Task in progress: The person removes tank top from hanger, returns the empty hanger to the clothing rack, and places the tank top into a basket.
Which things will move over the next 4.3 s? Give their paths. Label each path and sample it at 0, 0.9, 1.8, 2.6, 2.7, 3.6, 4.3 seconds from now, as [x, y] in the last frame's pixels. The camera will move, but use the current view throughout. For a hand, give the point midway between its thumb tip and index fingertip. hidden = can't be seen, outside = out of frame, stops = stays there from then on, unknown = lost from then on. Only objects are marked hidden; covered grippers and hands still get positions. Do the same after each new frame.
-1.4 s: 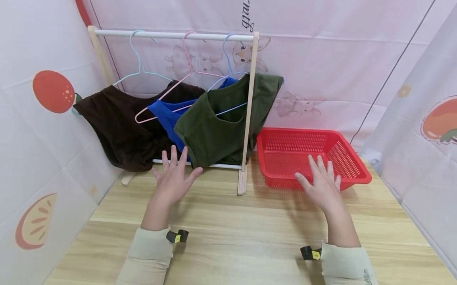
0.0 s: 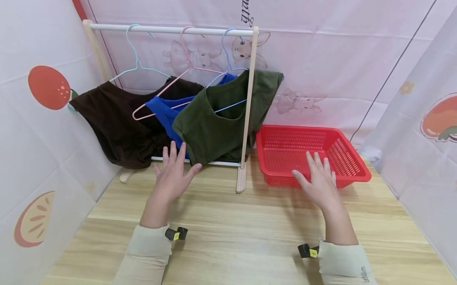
right hand: [297, 161] [275, 147] [248, 118] [242, 110] stops

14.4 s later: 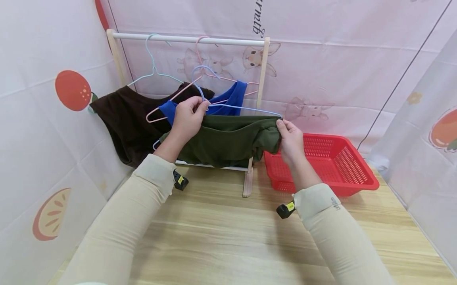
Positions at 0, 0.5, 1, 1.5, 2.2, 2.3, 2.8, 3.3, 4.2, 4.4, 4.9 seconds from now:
olive green tank top: [227, 141] [227, 146] [226, 146] [228, 149] [222, 150] [220, 150] [223, 152] [223, 151] [224, 155] [226, 159] [227, 165]
light blue wire hanger: [212, 120] [221, 118] [222, 118] [228, 118] [234, 115] [236, 114] [238, 113] [239, 111] [239, 108] [239, 104] [239, 96]
left hand: [205, 105] [207, 102] [210, 101] [214, 103] [218, 100] [218, 101] [221, 104] [220, 104] [219, 100] [220, 98] [220, 92]
right hand: [272, 119] [264, 124] [261, 129] [252, 135] [230, 136] [228, 137] [230, 144] [235, 145] [235, 145] [234, 146] [232, 150]

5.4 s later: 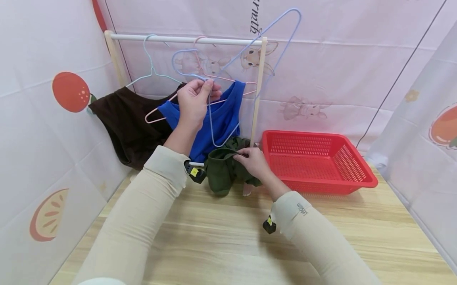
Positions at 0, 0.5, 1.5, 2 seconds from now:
light blue wire hanger: [230, 83] [210, 96] [211, 92] [223, 85]
left hand: [210, 82] [188, 83] [203, 74] [220, 60]

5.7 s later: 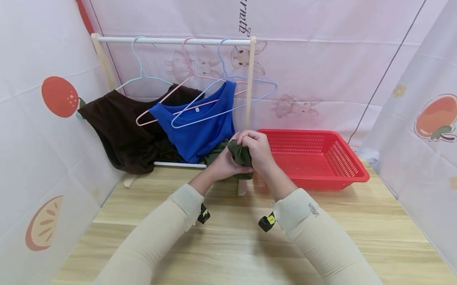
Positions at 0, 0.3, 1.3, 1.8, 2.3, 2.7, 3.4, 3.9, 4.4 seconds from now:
olive green tank top: [236, 158] [236, 158] [237, 152] [233, 156] [234, 159] [234, 159] [231, 152] [229, 151] [233, 150]
left hand: [243, 149] [246, 157] [236, 145] [234, 145] [239, 152] [236, 151] [232, 147] [233, 145] [232, 149]
right hand: [238, 141] [238, 145] [232, 145] [228, 149] [223, 156] [225, 157] [228, 147] [226, 150] [229, 146]

